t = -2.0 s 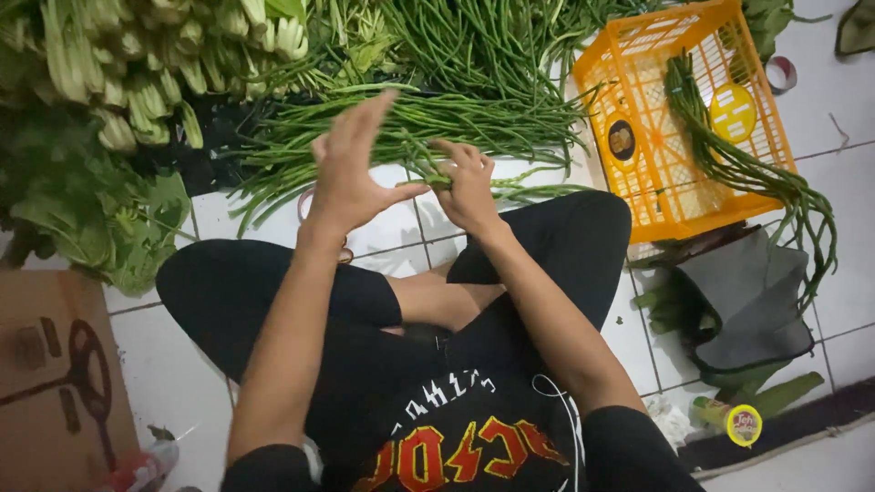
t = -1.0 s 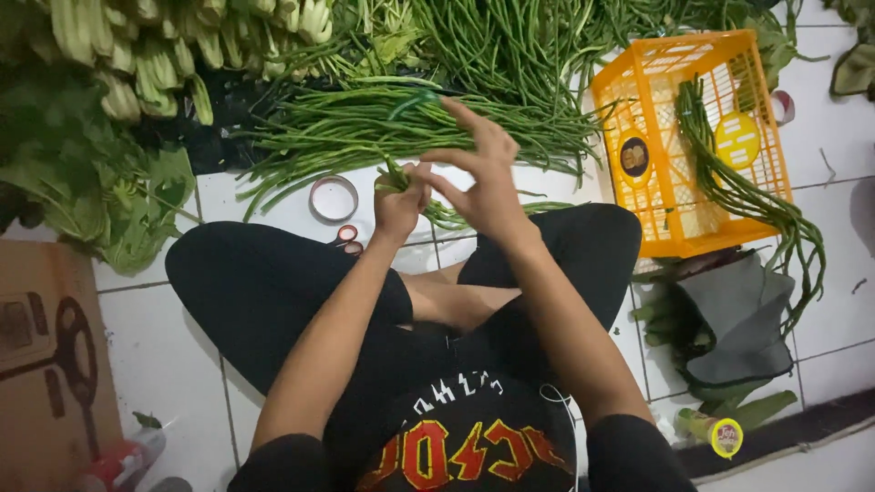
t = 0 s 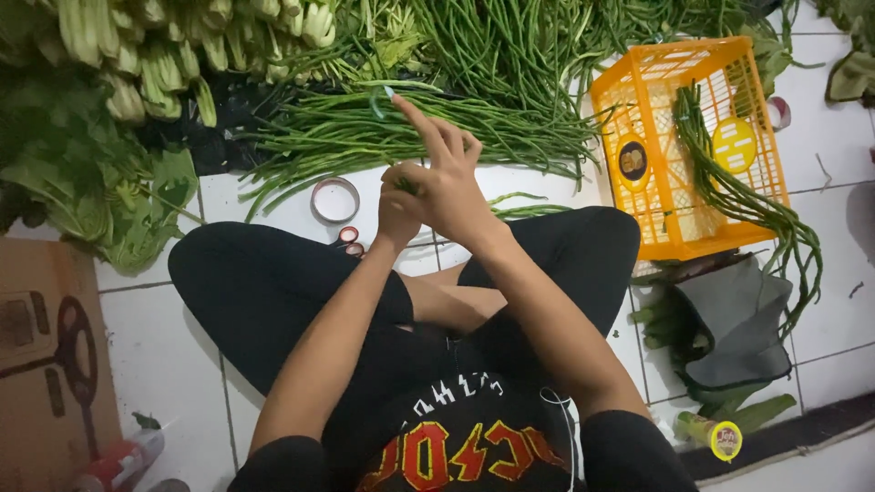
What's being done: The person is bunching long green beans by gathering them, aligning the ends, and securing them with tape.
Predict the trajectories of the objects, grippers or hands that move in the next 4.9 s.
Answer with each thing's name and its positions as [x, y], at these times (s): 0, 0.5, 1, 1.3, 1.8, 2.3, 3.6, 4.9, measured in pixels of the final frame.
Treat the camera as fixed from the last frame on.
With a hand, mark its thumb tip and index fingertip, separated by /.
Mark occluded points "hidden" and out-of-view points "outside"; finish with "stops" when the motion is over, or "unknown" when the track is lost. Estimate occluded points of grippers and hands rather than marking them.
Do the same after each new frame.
bunch of long green beans: [417, 194] [439, 224] [448, 225] [447, 221] [466, 199] [553, 183] [494, 229] [520, 220]
strip of green tape: [380, 100] [374, 90] [368, 94] [428, 77] [456, 145] [615, 103] hidden [464, 169]
left hand: [384, 230]/[383, 243] [438, 197]/[436, 205] [445, 205]/[442, 217] [435, 182]/[431, 214] [417, 157]/[419, 214] [421, 148]/[436, 197] [459, 177]/[473, 199] [458, 158]/[456, 213]
right hand: [380, 190]/[384, 174] [397, 188]/[398, 180] [418, 192]/[416, 188] [413, 230]/[415, 133] [473, 204]/[472, 197] [603, 162]/[611, 167] [439, 227]/[446, 216] [448, 215]/[459, 207]

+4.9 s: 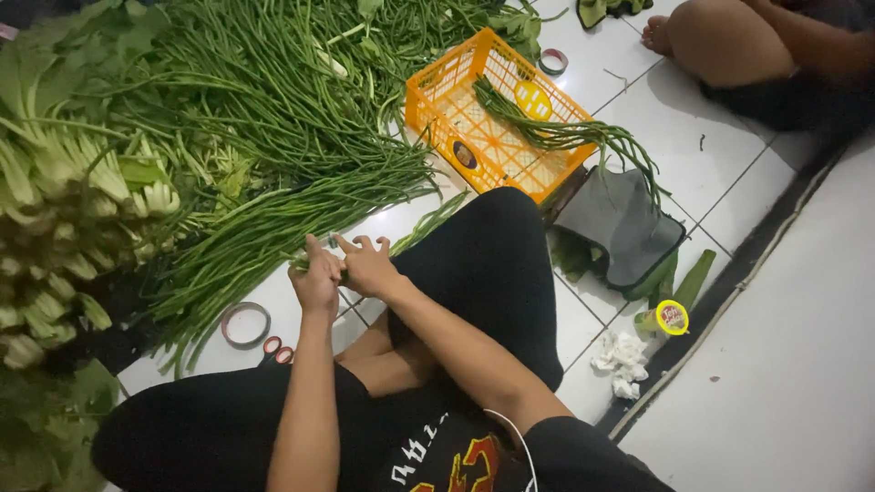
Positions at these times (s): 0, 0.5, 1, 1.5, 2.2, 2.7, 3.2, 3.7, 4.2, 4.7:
bunch of long green beans: [394, 253] [398, 250] [390, 248] [389, 248] [387, 252] [347, 265] [340, 267] [337, 269] [342, 264] [352, 252]
strip of green tape: [332, 242] hidden hidden hidden hidden [332, 216] [286, 257] [286, 254] [285, 252] [295, 249]
left hand: [306, 237]/[331, 278] [337, 223]/[360, 256] [364, 233]/[363, 242] [328, 229]/[347, 238] [294, 226]/[322, 269] [238, 243]/[281, 242] [236, 247]/[275, 235] [241, 246]/[278, 233] [241, 246]/[280, 228] [249, 239]/[291, 216]
right hand: [342, 284]/[349, 272] [353, 271]/[353, 254] [337, 283]/[344, 276] [333, 283]/[337, 270] [343, 281]/[338, 270] [331, 231]/[326, 198] [292, 257]/[287, 212] [289, 259]/[285, 215] [283, 275]/[280, 225] [293, 274]/[293, 220]

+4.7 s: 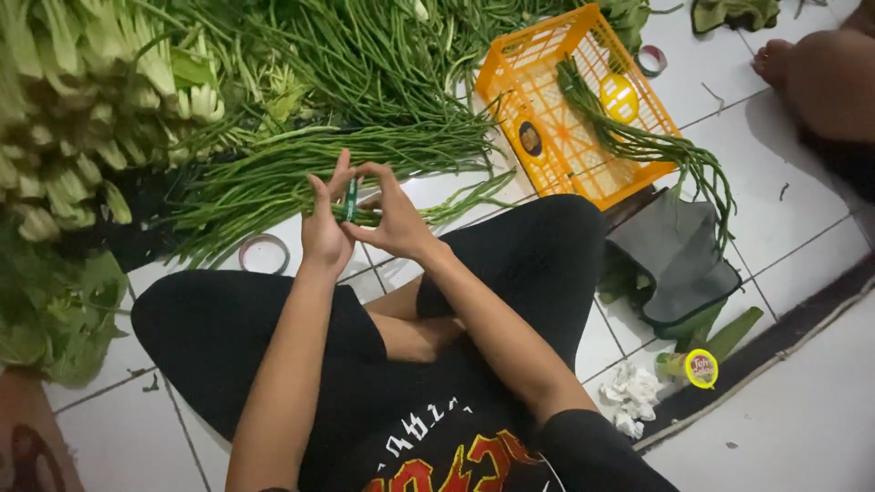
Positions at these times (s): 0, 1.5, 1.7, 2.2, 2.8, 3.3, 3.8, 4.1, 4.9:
strip of green tape: [351, 198] [357, 206] [370, 205] [370, 204] [370, 203] [372, 190] [375, 186] [366, 190] hidden
left hand: [308, 177]/[355, 162] [347, 188]/[354, 214] [361, 204]/[356, 213] [364, 207]/[345, 175] [363, 206]/[367, 187] [366, 197]/[363, 198] [362, 189]/[358, 192] [363, 192]/[358, 197] [380, 204]/[381, 200]
right hand: [342, 224]/[357, 166] [348, 220]/[369, 227] [358, 212]/[375, 223] [388, 183]/[393, 211] [372, 203]/[386, 229] [377, 185]/[380, 216] [373, 189]/[374, 209] [361, 201]/[365, 212] [374, 208]/[370, 202]

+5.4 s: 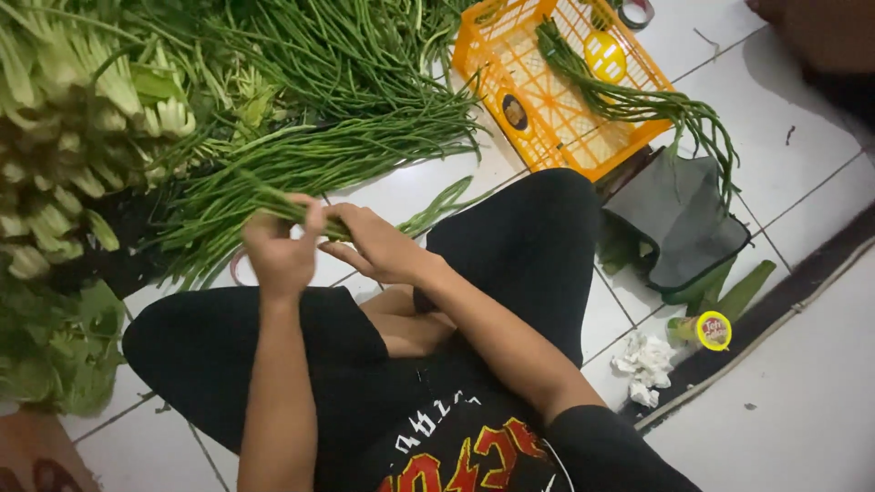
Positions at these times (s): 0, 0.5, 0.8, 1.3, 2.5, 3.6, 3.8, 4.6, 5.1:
bunch of long green beans: [342, 230] [325, 243] [314, 232] [301, 209] [687, 138] [671, 30] [630, 69] [654, 92] [613, 81]
left hand: [317, 208]/[309, 205] [279, 218]/[277, 204] [251, 209]/[244, 198] [203, 204]/[186, 196] [422, 236]/[424, 226] [407, 245]/[409, 240] [406, 247]/[408, 239] [410, 253]/[411, 244] [400, 250]/[400, 239]
right hand: [324, 244]/[321, 225] [337, 256]/[336, 261] [332, 265]/[329, 241] [350, 229]/[342, 200] [672, 156]/[699, 167] [665, 46]/[678, 12] [633, 72]/[631, 42] [648, 141]/[651, 130] [576, 141]/[583, 129]

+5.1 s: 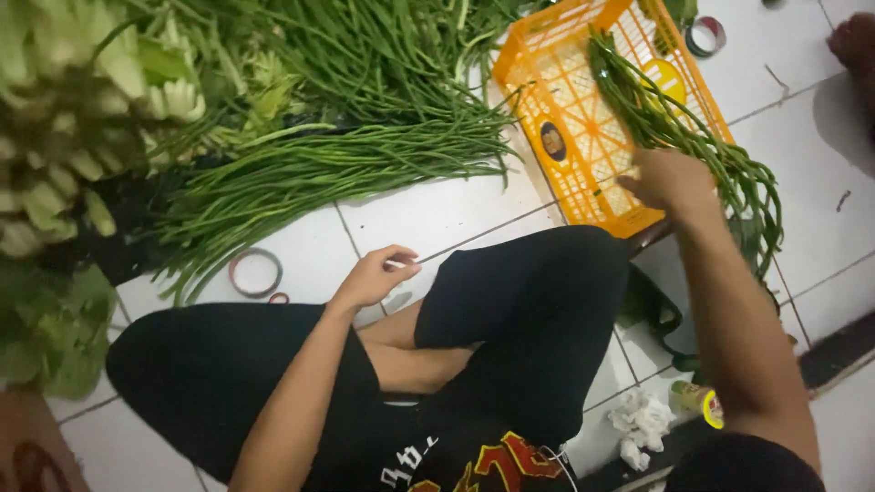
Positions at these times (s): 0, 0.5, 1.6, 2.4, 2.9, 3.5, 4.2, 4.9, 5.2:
bunch of long green beans: hidden hidden [319, 147] [283, 171] [284, 166] [286, 168] [262, 185] [279, 168] [290, 155]
left hand: [418, 271]/[418, 257] [380, 223]/[378, 219] [340, 193]/[337, 185] [245, 154]/[227, 141] [251, 148]/[247, 127] [246, 139]/[245, 129] [221, 143]/[236, 145] [85, 169]/[130, 182] [61, 186]/[103, 190]
right hand: [623, 182]/[631, 168] [352, 152]/[342, 128] [306, 156]/[304, 141] [314, 197]/[321, 176] [302, 191]/[303, 175] [314, 165]/[314, 160] [273, 126]/[278, 126] [377, 177]/[380, 161] [427, 147]/[427, 131]

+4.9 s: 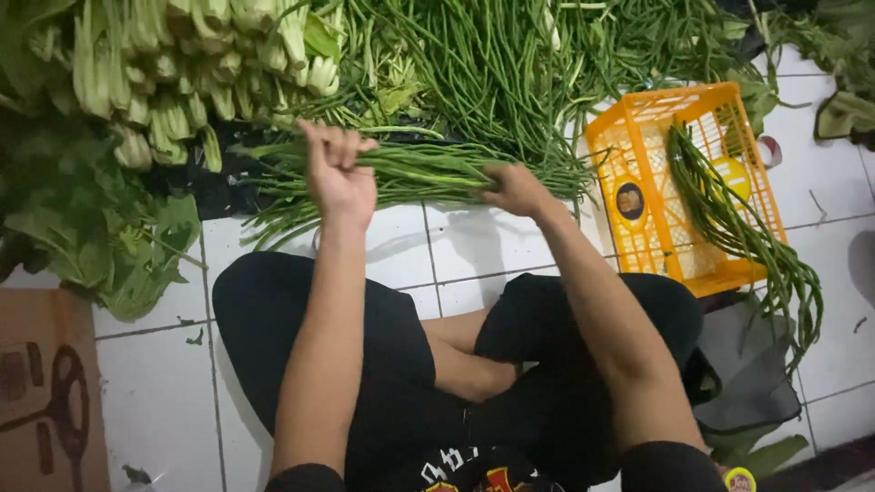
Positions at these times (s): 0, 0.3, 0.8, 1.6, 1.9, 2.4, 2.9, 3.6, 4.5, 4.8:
bunch of long green beans: [417, 167] [435, 158] [467, 221] [469, 218] [432, 221] [422, 225] [421, 223] [421, 218] [440, 205] [440, 205]
left hand: [291, 123]/[319, 143] [270, 131]/[298, 144] [475, 178]/[483, 182] [480, 183]/[490, 192] [375, 155]/[393, 173] [370, 165]/[371, 188] [382, 165]/[384, 184] [377, 168]/[385, 182] [403, 156]/[405, 152] [407, 146]/[421, 155]
right hand: [481, 199]/[485, 186] [534, 184]/[537, 170] [515, 221]/[514, 190] [480, 193]/[476, 173] [462, 178]/[459, 163] [427, 172]/[429, 158] [433, 137]/[435, 135] [403, 183]/[409, 174] [442, 169]/[438, 166] [423, 201]/[427, 174]

